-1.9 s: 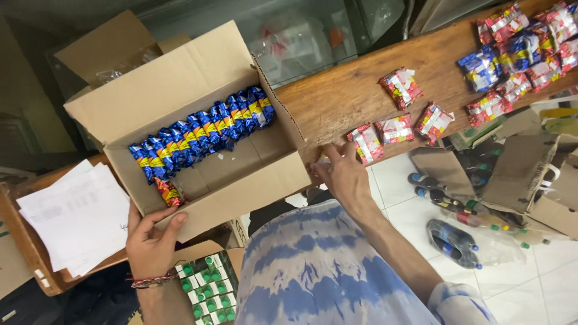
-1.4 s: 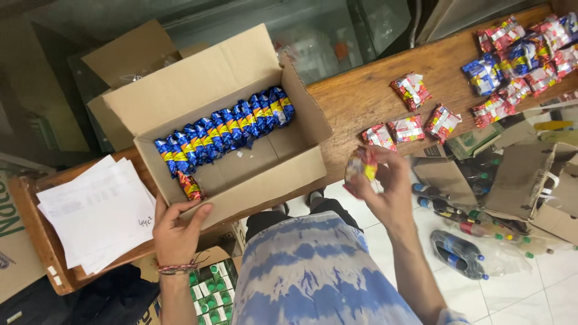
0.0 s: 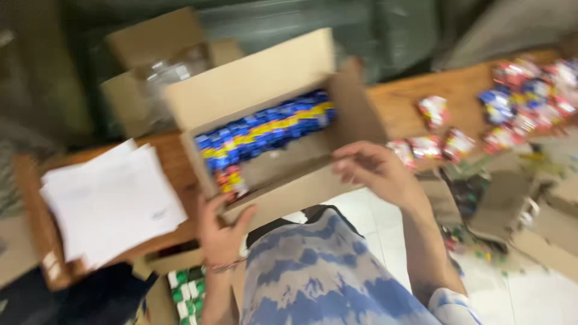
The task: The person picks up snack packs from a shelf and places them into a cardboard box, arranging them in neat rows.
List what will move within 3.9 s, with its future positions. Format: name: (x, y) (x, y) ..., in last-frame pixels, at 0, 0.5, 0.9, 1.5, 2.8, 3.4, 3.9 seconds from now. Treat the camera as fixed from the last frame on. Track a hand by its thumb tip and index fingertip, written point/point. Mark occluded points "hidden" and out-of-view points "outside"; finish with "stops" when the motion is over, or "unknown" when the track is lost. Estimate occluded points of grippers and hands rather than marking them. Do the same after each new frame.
open cardboard box: (269, 144) (262, 142) (304, 136) (327, 125) (294, 128) (320, 126) (323, 124)
red snack pack: (401, 153) (396, 153) (403, 171) (293, 162) (285, 163) stops
red snack pack: (433, 111) (433, 111) (433, 111) (433, 111) (438, 104) (332, 158) (295, 152)
left hand: (252, 208)/(230, 198) (250, 209)/(228, 209) (287, 197)/(268, 199) (307, 188)/(282, 190) (281, 193)/(262, 193) (300, 187)/(275, 190) (304, 188)/(278, 191)
right hand: (342, 166)/(336, 157) (389, 168)/(403, 148) (410, 196)/(405, 167) (289, 163)/(291, 160) (436, 116)/(440, 98) (340, 169)/(322, 151) (291, 166)/(292, 150)

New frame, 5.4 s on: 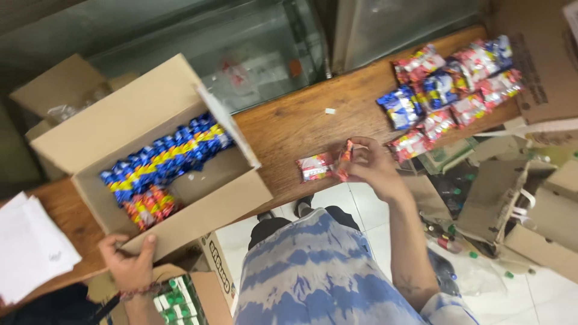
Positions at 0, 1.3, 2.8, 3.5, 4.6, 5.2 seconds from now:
open cardboard box: (167, 172) (163, 178) (240, 151) (231, 154) (260, 162) (266, 155)
red snack pack: (344, 160) (255, 182) stops
red snack pack: (316, 167) (316, 167) (253, 161) (243, 170) (263, 177) (263, 177)
red snack pack: (409, 145) (409, 145) (409, 145) (409, 145) (411, 163) (281, 162)
left hand: (150, 236)/(126, 239) (161, 231)/(133, 235) (229, 211)/(201, 217) (231, 213)/(190, 199) (301, 199)/(284, 195) (292, 211)/(266, 200)
right hand: (343, 165)/(350, 143) (167, 209)/(164, 190) (243, 169)/(261, 157) (244, 175)/(250, 160) (419, 181)/(407, 149) (280, 178)/(287, 166)

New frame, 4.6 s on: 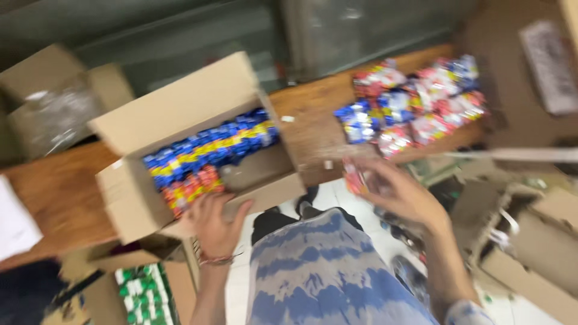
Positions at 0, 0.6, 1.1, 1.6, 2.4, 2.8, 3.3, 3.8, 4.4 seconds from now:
red snack pack: (355, 178) (238, 164) (241, 169) (226, 175) stops
red snack pack: (435, 83) (435, 83) (435, 83) (435, 83) (436, 98) (326, 166) (246, 165) (235, 172) (236, 173)
left hand: (251, 203)/(233, 197) (234, 214)/(212, 200) (232, 216)/(211, 199) (223, 217)/(209, 201) (208, 203)/(198, 203) (228, 219)/(217, 199) (230, 213)/(217, 199) (228, 215)/(212, 199) (227, 214)/(210, 200)
right hand: (361, 198)/(353, 164) (234, 180)/(246, 169) (238, 177)/(246, 163) (330, 221)/(323, 216) (432, 109)/(444, 91) (334, 183)/(337, 138) (239, 177)/(253, 166) (239, 184)/(242, 171) (399, 78)/(379, 72)

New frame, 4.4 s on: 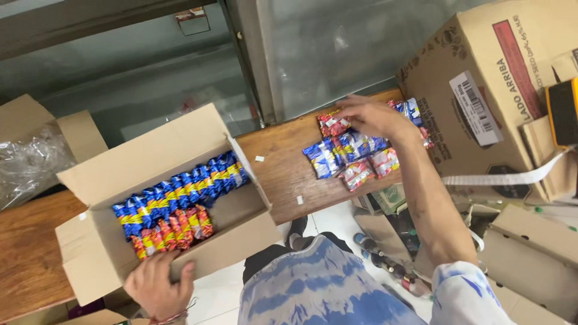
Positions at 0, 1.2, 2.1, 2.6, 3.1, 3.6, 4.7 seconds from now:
red snack pack: (337, 122) (189, 218) (206, 215) stops
red snack pack: hidden (307, 135) (307, 135) (332, 121) (325, 115) (286, 146) (221, 204)
left hand: (192, 264)/(175, 250) (209, 254)/(181, 247) (204, 259)/(178, 247) (207, 256)/(171, 252) (205, 260)/(170, 255) (211, 259)/(173, 253) (213, 260)/(183, 243)
right hand: (350, 123)/(332, 119) (183, 236)/(199, 210) (207, 237)/(211, 225) (341, 120)/(332, 119) (336, 123)/(326, 110) (297, 160)/(287, 144) (221, 208)/(232, 203)

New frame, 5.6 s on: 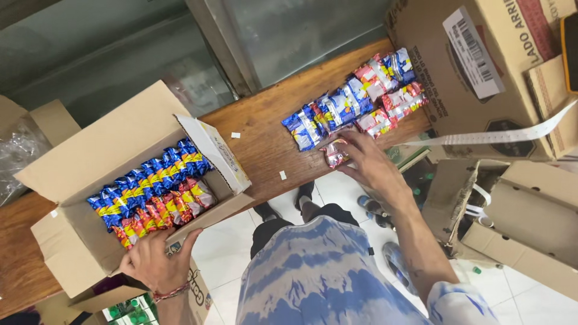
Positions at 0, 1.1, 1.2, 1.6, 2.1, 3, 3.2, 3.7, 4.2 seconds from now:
red snack pack: (337, 153) (218, 178) (215, 181) (200, 196) stops
blue snack pack: (338, 107) (338, 107) (338, 107) (338, 107) (329, 109) (258, 154) stops
red snack pack: hidden hidden hidden hidden (318, 121) (318, 121) (318, 121) (321, 115) (168, 234)
left hand: (201, 229)/(169, 231) (204, 234)/(173, 228) (205, 233)/(176, 227) (203, 233)/(172, 225) (197, 231)/(168, 230) (192, 240)/(167, 238) (191, 244)/(165, 237) (194, 234)/(164, 234) (198, 237)/(176, 230)
right hand: (338, 167)/(338, 144) (210, 182)/(226, 178) (211, 184)/(225, 179) (310, 161)/(303, 161) (321, 123)/(336, 97) (252, 169)/(255, 148) (254, 166)/(257, 142) (312, 131)/(329, 119) (183, 267)/(172, 224)

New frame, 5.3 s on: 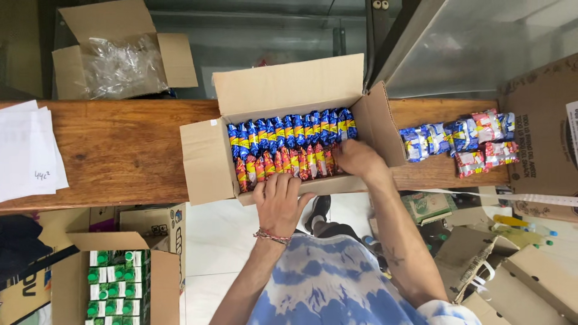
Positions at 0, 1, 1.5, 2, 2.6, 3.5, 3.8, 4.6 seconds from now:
red snack pack: (470, 163) (470, 163) (448, 169) (387, 195) (340, 139) (341, 149) stops
left hand: (316, 192)/(296, 183) (310, 196)/(282, 183) (294, 191)/(272, 180) (307, 198)/(279, 182) (313, 190)/(293, 179) (311, 191)/(292, 179) (310, 185)/(281, 174) (300, 186)/(271, 177)
right hand: (334, 153)/(341, 159) (453, 187)/(450, 183) (440, 170)/(455, 174) (405, 206)/(398, 176) (341, 146)/(346, 138) (364, 175)/(345, 158) (486, 175)/(492, 168) (507, 176)/(509, 175)

